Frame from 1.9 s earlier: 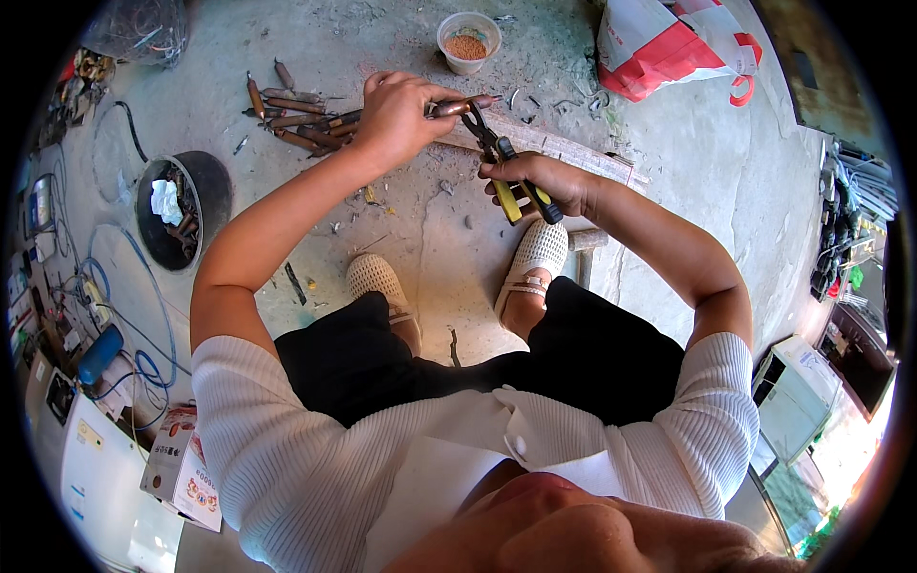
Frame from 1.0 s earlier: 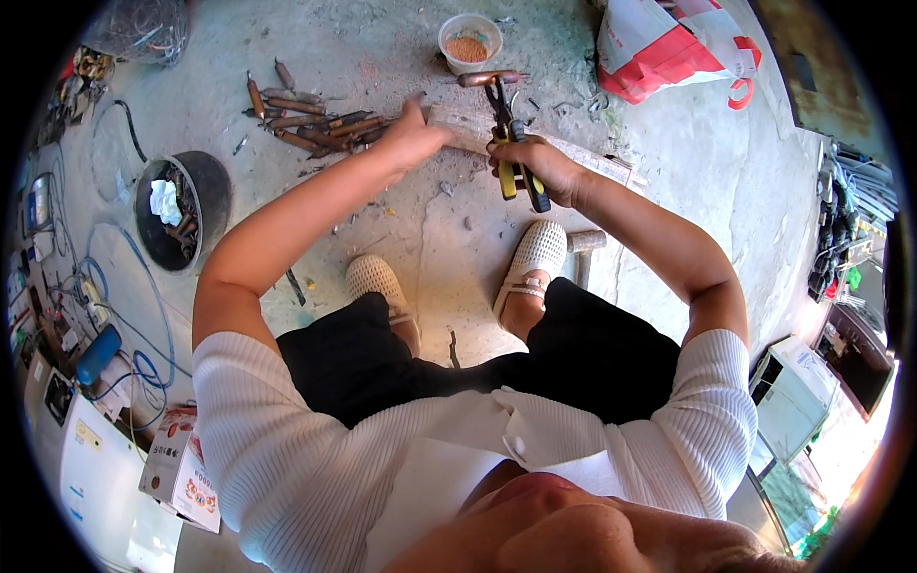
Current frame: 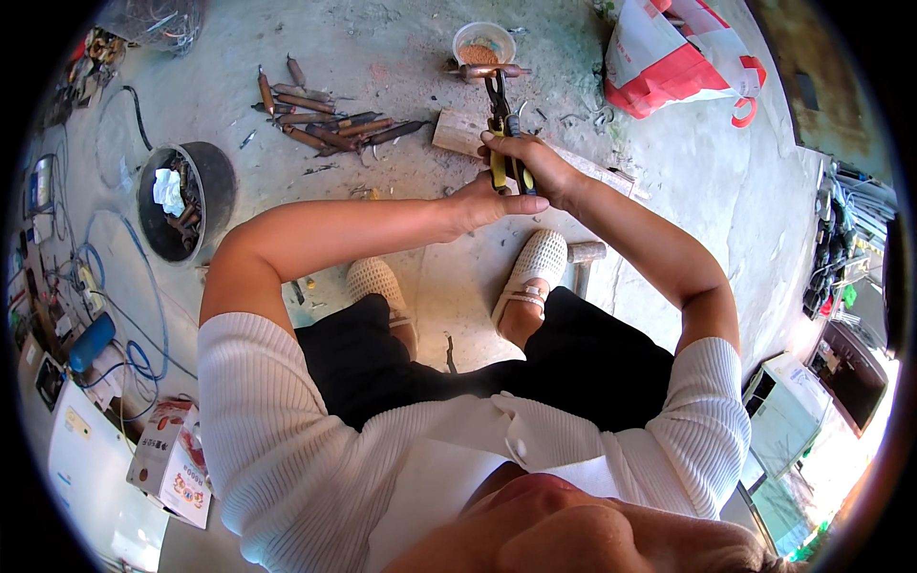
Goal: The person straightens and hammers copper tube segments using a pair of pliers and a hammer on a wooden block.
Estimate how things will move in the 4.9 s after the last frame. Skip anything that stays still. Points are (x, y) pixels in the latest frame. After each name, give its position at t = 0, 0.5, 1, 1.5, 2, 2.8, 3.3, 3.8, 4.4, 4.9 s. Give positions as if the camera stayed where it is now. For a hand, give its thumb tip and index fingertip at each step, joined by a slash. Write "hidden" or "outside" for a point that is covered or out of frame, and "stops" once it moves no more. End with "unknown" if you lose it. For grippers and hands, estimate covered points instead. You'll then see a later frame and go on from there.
copper tube segment: (490, 70) (483, 50) (493, 55) (505, 54) (513, 66) (525, 142) stops
yellow and black pliers: (506, 135) (502, 117) (507, 120) (509, 119) (507, 123) (505, 193) (503, 196) stops
metal hammer: (583, 272) (583, 272) (583, 272) (583, 272) (583, 272) (583, 272) (591, 280) (623, 240) (610, 178) (574, 172)
left hand: (545, 204)/(535, 174) (543, 194)/(521, 153) (539, 200)/(511, 154) (530, 199)/(515, 155) (517, 199)/(512, 168) (506, 251)/(499, 238) (502, 247)/(497, 238) (503, 248)/(495, 243) (507, 246)/(498, 239) (517, 242)/(510, 240)
right hand: (488, 135)/(485, 153) (483, 142)/(481, 130) (491, 143)/(487, 134) (498, 142)/(493, 132) (491, 144)/(487, 138) (598, 277)/(611, 275) (572, 307)/(583, 298) (600, 288)/(612, 284) (591, 236)/(611, 193) (564, 218)/(577, 173)

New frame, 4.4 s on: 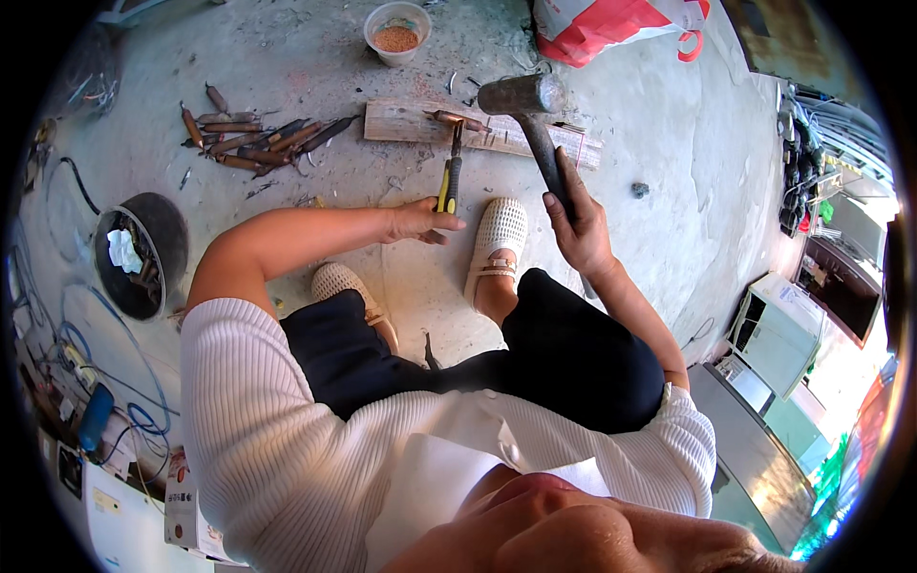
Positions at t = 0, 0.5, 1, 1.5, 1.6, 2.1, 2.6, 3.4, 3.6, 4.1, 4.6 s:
metal hammer: (542, 152) (502, 149) (505, 147) (558, 120) (523, 142) (556, 115) (547, 122) (534, 149) (503, 149) (497, 162) (515, 159)
left hand: (462, 224)/(453, 217) (470, 218)/(464, 217) (467, 220)/(461, 218) (461, 220)/(453, 221) (462, 219)/(453, 220) (461, 216)/(452, 219) (460, 219)/(453, 222) (455, 214)/(450, 222) (451, 211)/(445, 221) stops
right hand: (545, 199)/(558, 152) (513, 186)/(519, 138) (523, 192)/(528, 148) (550, 180)/(564, 135) (529, 193)/(536, 149) (549, 171)/(567, 124) (544, 172)/(557, 127) (533, 191)/(542, 149) (512, 189)/(512, 144) (517, 203)/(514, 160) (526, 190)/(528, 152)

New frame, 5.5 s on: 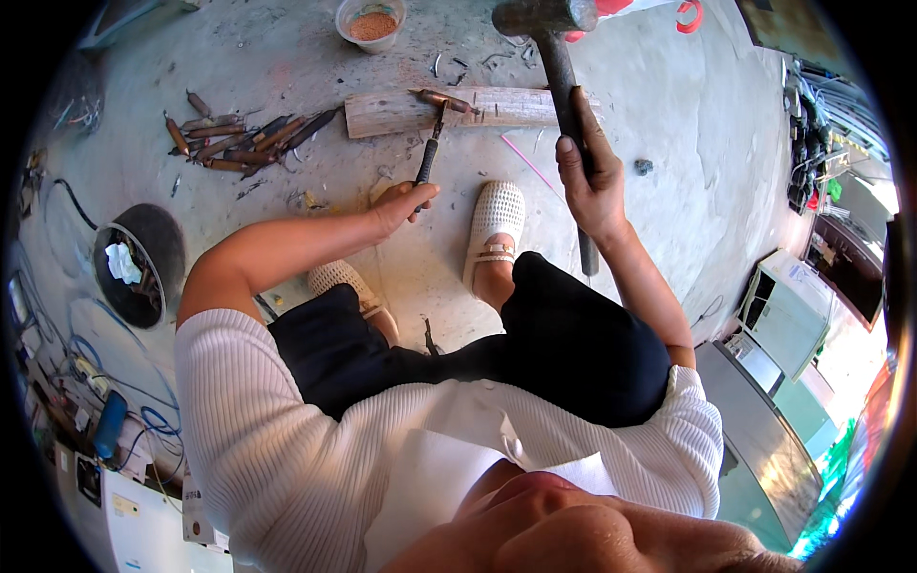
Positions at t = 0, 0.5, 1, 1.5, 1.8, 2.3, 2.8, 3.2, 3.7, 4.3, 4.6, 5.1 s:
copper tube segment: (447, 102) (445, 103) (445, 102) (440, 99) (440, 101) (437, 85) (451, 61) outside outside outside stops
yellow and black pliers: (428, 156) (428, 157) (426, 156) (423, 153) (417, 155) (423, 147) (454, 128) (451, 62) (430, 26) (424, 38) stops
metal hammer: (563, 93) (534, 102) (538, 116) (503, 134) (566, 124) (570, 174) stops
left hand: (435, 189)/(429, 199) (434, 187)/(427, 204) (428, 187)/(421, 204) (426, 183)/(424, 201) (418, 181)/(423, 190) (436, 184)/(432, 181) (476, 204)/(460, 162) (405, 140)/(383, 116) (371, 3)/outside (350, 6)/(360, 14) (350, 2)/(356, 7) (352, 1)/(349, 10)
right hand: (560, 145)/(571, 99) (541, 151)/(545, 107) (542, 153)/(545, 111) (513, 166)/(513, 125) (564, 155)/(586, 120) (477, 181)/(492, 149) (431, 163)/(443, 142) (434, 94)/(443, 103) (422, 57)/(437, 49) (419, 73)/(427, 71) (425, 61)/(428, 55) (415, 58)/(433, 68)

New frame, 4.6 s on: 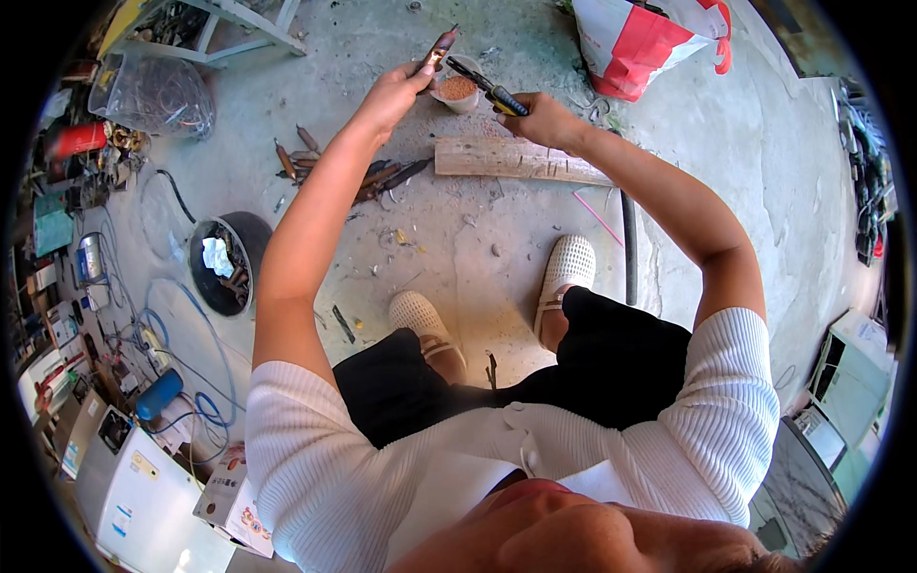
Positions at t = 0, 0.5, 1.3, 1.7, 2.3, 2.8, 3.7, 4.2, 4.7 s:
copper tube segment: (438, 50) (439, 55) (441, 59) (439, 56) (444, 60) (449, 55) (449, 67) (448, 58) (447, 56)
left hand: (434, 68)/(440, 72) (435, 67)/(434, 74) (435, 68)/(432, 74) (431, 68)/(428, 64) (436, 74)/(430, 69) (441, 70)/(430, 60) (451, 86)/(436, 88) (448, 76)/(435, 81) (445, 76)/(433, 79)
right hand: (499, 121)/(503, 116) (490, 117)/(507, 127) (486, 120)/(500, 131) (485, 118)/(500, 130) (492, 122)/(508, 132) (489, 118)/(503, 131) (517, 113)/(519, 99) (510, 100)/(515, 84) (511, 103)/(516, 90)

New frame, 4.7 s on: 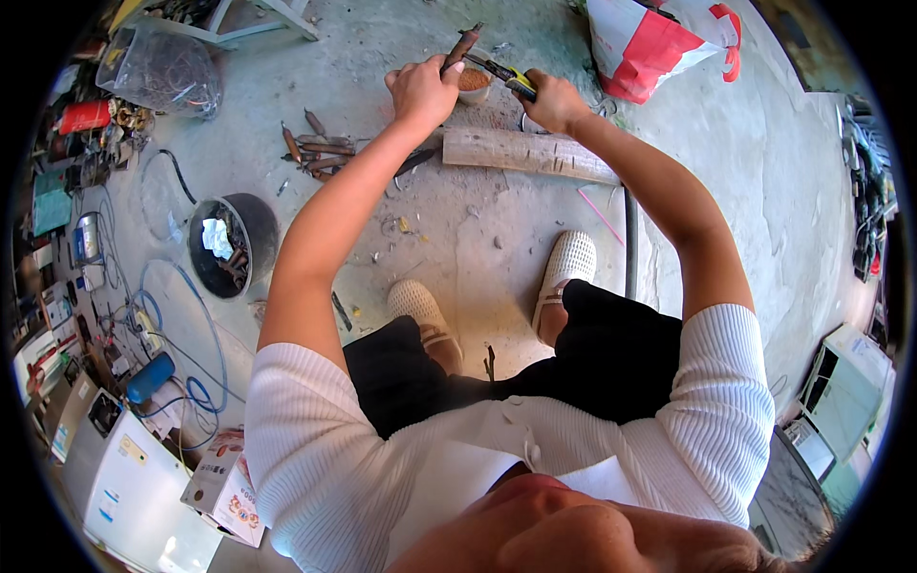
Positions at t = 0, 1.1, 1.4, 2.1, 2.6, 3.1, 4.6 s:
yellow and black pliers: (513, 79) (507, 87) (503, 91) (502, 96) (512, 91) (517, 94) (511, 98)
left hand: (459, 67)/(446, 69) (458, 63)/(446, 67) (459, 48)/(444, 53) (473, 54)/(448, 57) (469, 50)/(477, 66) (455, 54)/(462, 53) (458, 65)/(463, 47)
right hand: (521, 98)/(527, 86) (509, 115)/(521, 117) (503, 115)/(515, 118) (514, 117)/(523, 105) (521, 118)/(527, 106) (511, 117)/(517, 123) (503, 118)/(515, 131)

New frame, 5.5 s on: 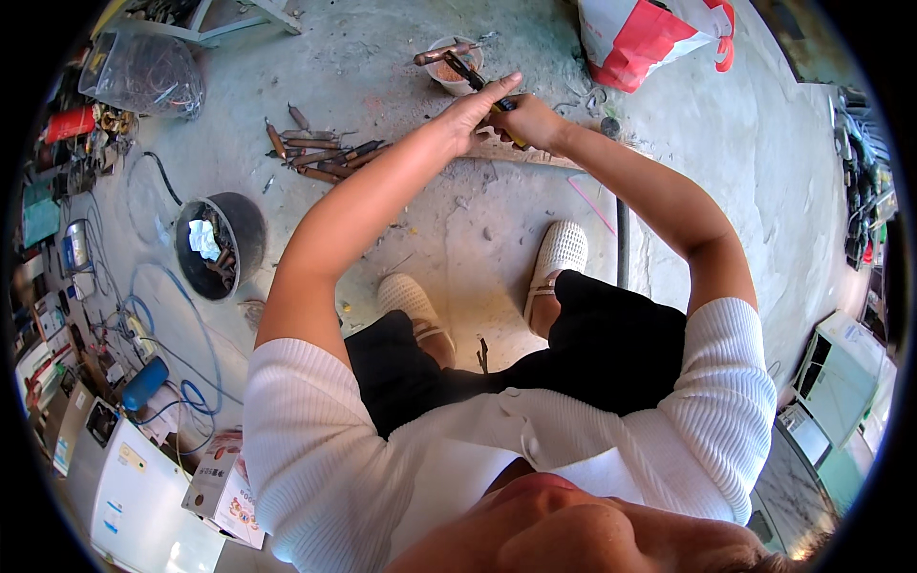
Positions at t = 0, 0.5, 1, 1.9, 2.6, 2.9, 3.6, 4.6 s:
copper tube segment: (446, 53) (448, 39) (449, 49) (453, 51) (474, 52) (463, 48) (446, 59) (459, 46)
yellow and black pliers: (486, 90) (490, 86) (483, 82) (490, 85) (516, 89) (508, 86) (499, 92) (511, 79)
left hand: (514, 77)/(511, 106) (512, 74)/(511, 89) (512, 83)/(510, 98) (515, 84)/(511, 97) (485, 102)/(456, 96) (452, 59)/(433, 53) (437, 61)/(426, 64) (447, 60)/(433, 62)
right hand: (488, 119)/(495, 128) (490, 119)/(490, 111) (490, 121)/(493, 118) (500, 114)/(508, 110) (515, 111)/(528, 114) (510, 107)/(525, 109) (496, 112)/(507, 116) (516, 92)/(527, 88)

